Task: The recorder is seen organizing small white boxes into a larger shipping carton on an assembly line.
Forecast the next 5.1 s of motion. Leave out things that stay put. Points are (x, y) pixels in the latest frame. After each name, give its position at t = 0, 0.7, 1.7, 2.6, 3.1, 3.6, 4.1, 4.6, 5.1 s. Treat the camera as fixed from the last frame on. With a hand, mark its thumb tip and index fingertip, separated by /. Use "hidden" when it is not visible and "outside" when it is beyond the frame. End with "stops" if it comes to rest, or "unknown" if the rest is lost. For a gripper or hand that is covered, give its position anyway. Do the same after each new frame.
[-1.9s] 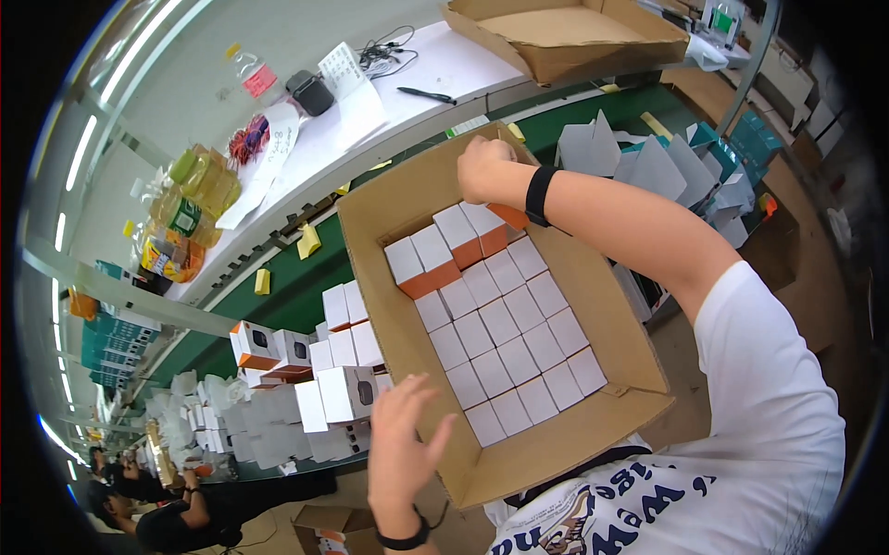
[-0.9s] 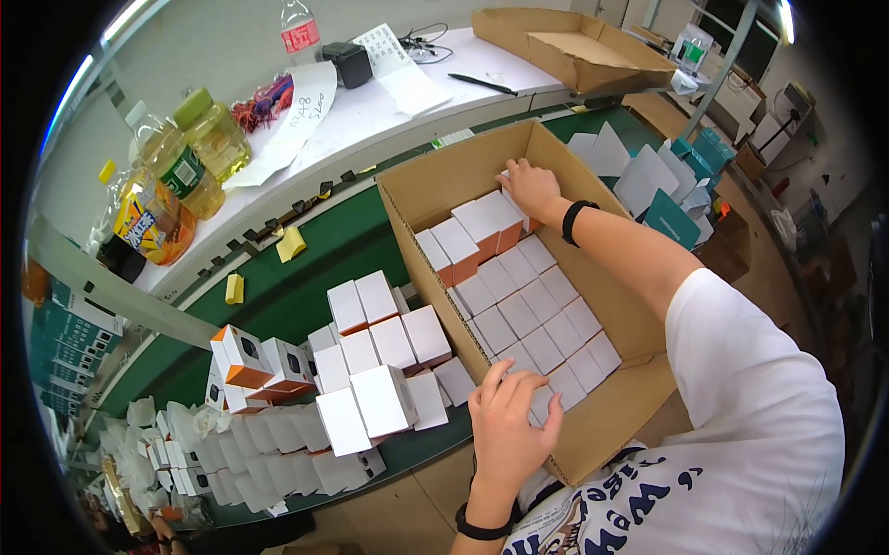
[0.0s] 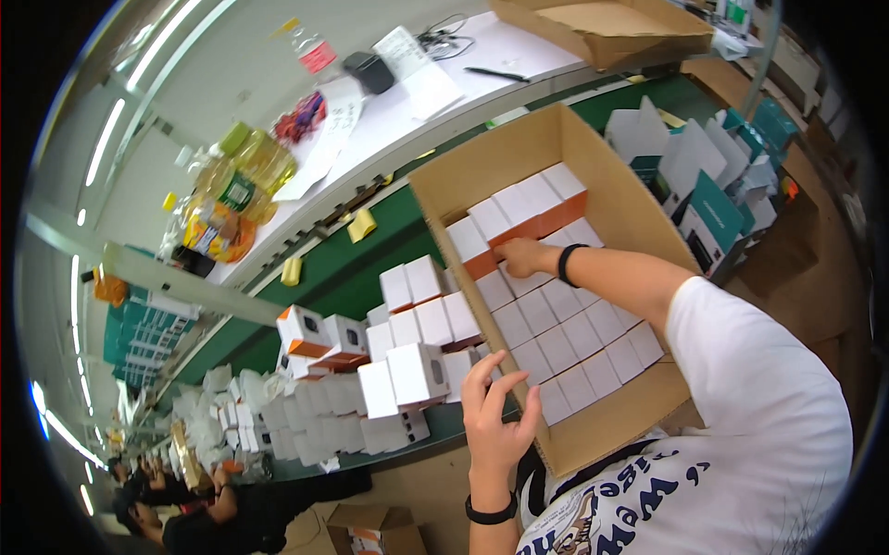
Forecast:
pair of white and orange boxes: (400, 380) (398, 382) (412, 377) (404, 373) (367, 376) (608, 225) (537, 259) (523, 253) (519, 252)
small white and orange box: (304, 332) (304, 332) (304, 332) (319, 330) (311, 324) (522, 210) (498, 277) (485, 271) (485, 271)
left hand: (530, 391)/(522, 379) (405, 415)/(371, 351) (416, 409)/(392, 354) (304, 334)/(285, 325) (286, 344)/(314, 315) (484, 192)/(481, 158) (509, 253)/(503, 257) (380, 311)/(386, 285) (391, 365)/(369, 327)
right hand: (504, 267)/(500, 262) (428, 333)/(448, 318) (519, 533)/(530, 491) (395, 389)/(415, 342) (358, 390)/(384, 305) (571, 204)/(617, 148) (510, 275)/(529, 231) (499, 311)/(498, 257) (435, 313)/(423, 279)

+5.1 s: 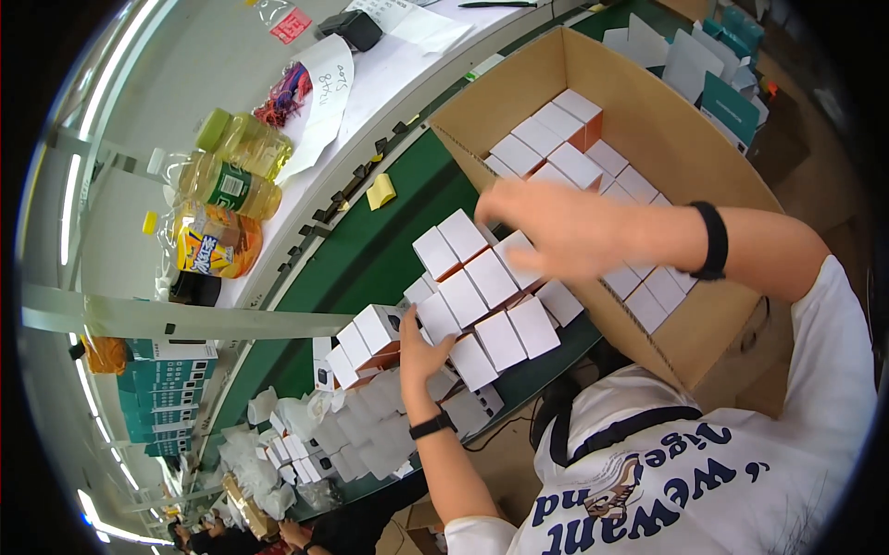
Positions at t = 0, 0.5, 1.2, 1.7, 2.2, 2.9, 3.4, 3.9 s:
pair of white and orange boxes: (517, 333) (517, 333) (518, 322) (517, 323) (633, 419) (606, 142) stops
left hand: (450, 337)/(413, 304) (484, 349)/(445, 304) (508, 374)/(476, 346) (507, 369)/(472, 343) (507, 367)/(467, 343) (506, 359)/(463, 353) (505, 361)/(454, 353) (506, 365)/(450, 347)
right hand: (519, 252)/(492, 218) (540, 385)/(542, 332) (505, 349)/(525, 292) (499, 352)/(519, 298) (663, 420)/(679, 264) (592, 159)/(590, 119) (601, 133)/(593, 149) (555, 184)/(564, 198)

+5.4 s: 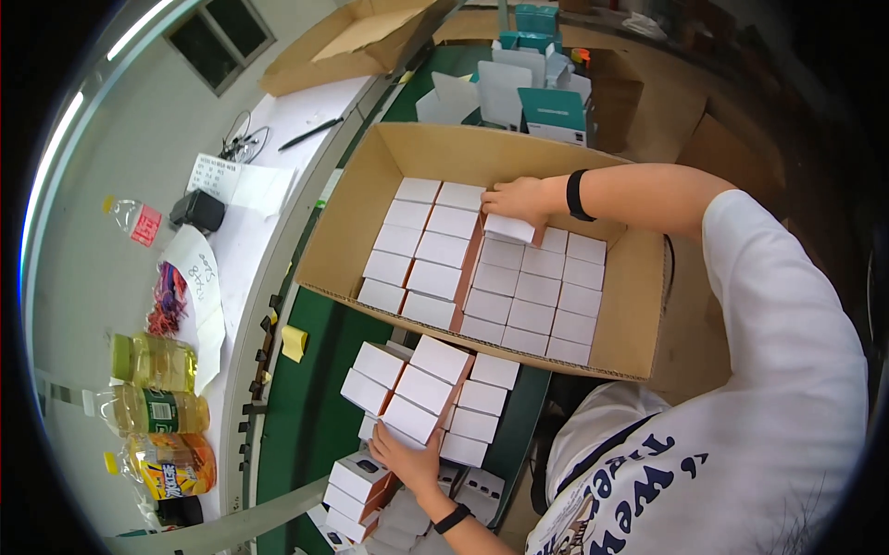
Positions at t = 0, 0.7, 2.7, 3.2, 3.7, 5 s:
small white and orange box: (511, 226) (505, 203) stops
row of four white and orange boxes: (420, 400) (422, 400) (505, 189) (491, 259) (501, 258) (494, 252)
left hand: (436, 435)/(380, 422) (440, 436)/(387, 415) (485, 259)/(437, 187) (493, 325)/(422, 285) (501, 330)/(432, 290) (578, 460)/(561, 464)
right hand: (538, 229)/(491, 212) (524, 444)/(488, 409) (549, 203)/(471, 167) (521, 253)/(451, 248) (524, 260)/(452, 257) (527, 307)/(525, 303)

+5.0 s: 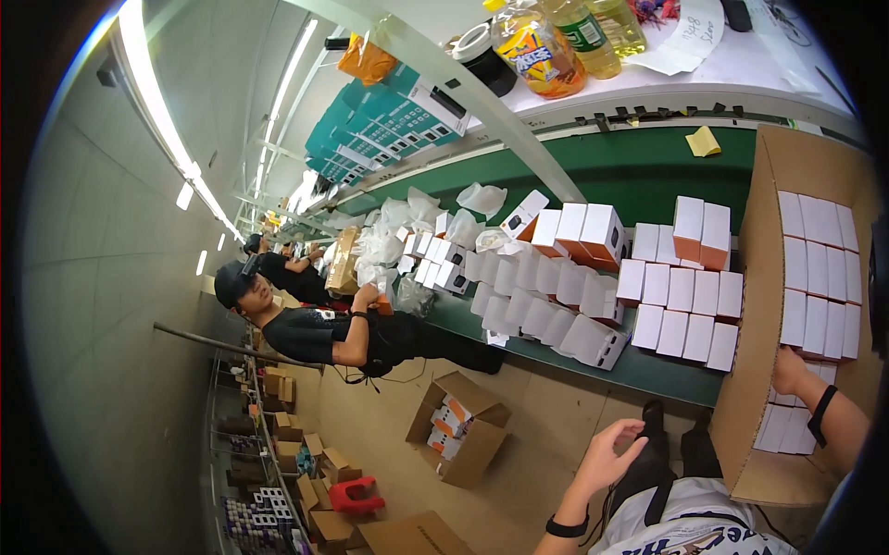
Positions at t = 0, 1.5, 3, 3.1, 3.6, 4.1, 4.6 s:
row of four white and orange boxes: (685, 336) (685, 336) (666, 365) (665, 365) (673, 367) (739, 455) (853, 393)
left hand: (644, 439)/(641, 423) (544, 417)/(543, 402) (642, 391)/(648, 339) (639, 391)/(646, 339) (638, 381)/(658, 336) (676, 374)/(729, 305) (807, 399)/(842, 316)

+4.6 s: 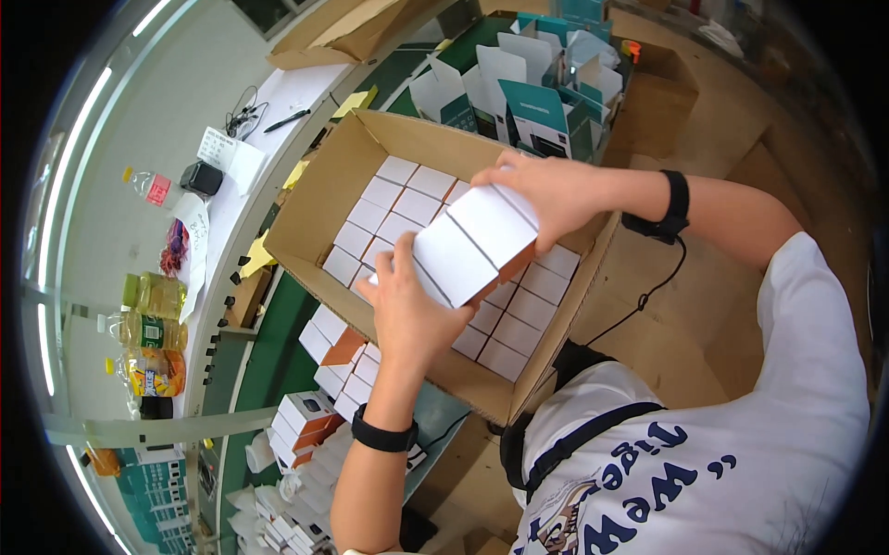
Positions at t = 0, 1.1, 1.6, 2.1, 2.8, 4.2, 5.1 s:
row of four white and orange boxes: (472, 246) (493, 274) (494, 269) (498, 265) (502, 264) (492, 258) (492, 258)
small white and orange box: (308, 412) (308, 412) (308, 412) (308, 412) (308, 412) (295, 411) (425, 352)
left hand: (471, 304)/(410, 242) (446, 305)/(421, 282) (470, 457)/(454, 453) (485, 465)/(473, 463) (487, 458)/(474, 456) (311, 425)/(270, 392) (458, 368)/(370, 276)
right hand: (541, 250)/(480, 186) (495, 292)/(468, 282) (503, 343)/(472, 348) (509, 333)/(492, 322) (538, 320)/(535, 315) (519, 12)/(518, 19) (480, 373)/(375, 302)

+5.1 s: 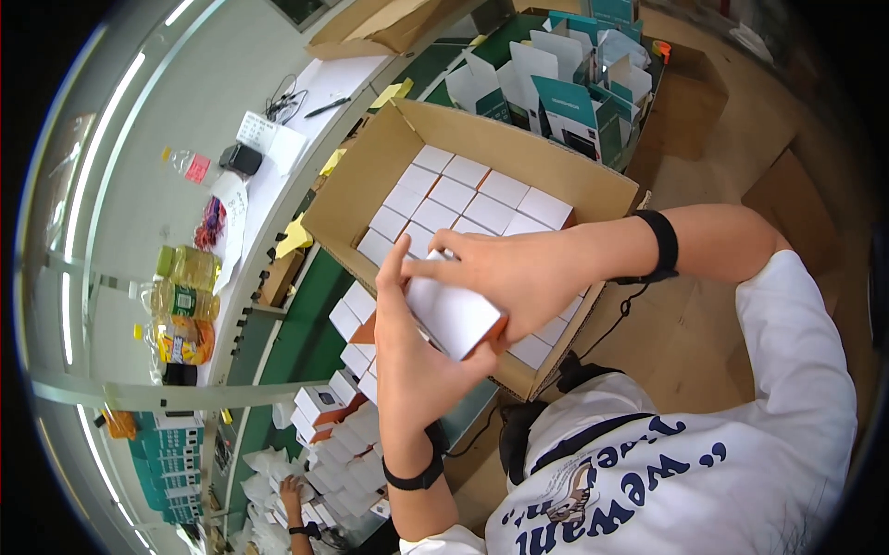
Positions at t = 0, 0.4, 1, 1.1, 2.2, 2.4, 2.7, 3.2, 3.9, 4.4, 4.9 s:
small white and orange box: (454, 312) (472, 313) (471, 296) (471, 301) (445, 327) (445, 327) (445, 327) hidden hidden hidden hidden
small white paper packet: (381, 506) (381, 506) (381, 506) (381, 506) (381, 506) (381, 506) (381, 506) (366, 510) (357, 512) stops
open white box with product picture: hidden hidden hidden hidden hidden hidden hidden (307, 424) (307, 424) (322, 417) (308, 491)
left hand: (483, 337)/(407, 244) (424, 438)/(400, 423) (455, 467)/(444, 461) (454, 464)/(443, 458) (460, 468)/(450, 462) (466, 478)/(455, 473) (457, 476)/(446, 472) (364, 503)/(351, 507) (339, 492)/(337, 489) (342, 425)/(313, 400) (327, 501)/(301, 483)
right hand: (504, 344)/(409, 270) (510, 319)/(441, 300) (516, 311)/(457, 278) (517, 316)/(455, 282) (559, 346)/(556, 343) (546, 350)/(544, 339) (551, 339)/(555, 330) (461, 536)/(438, 503) (406, 431)/(402, 398) (426, 417)/(424, 395) (322, 373)/(312, 356)

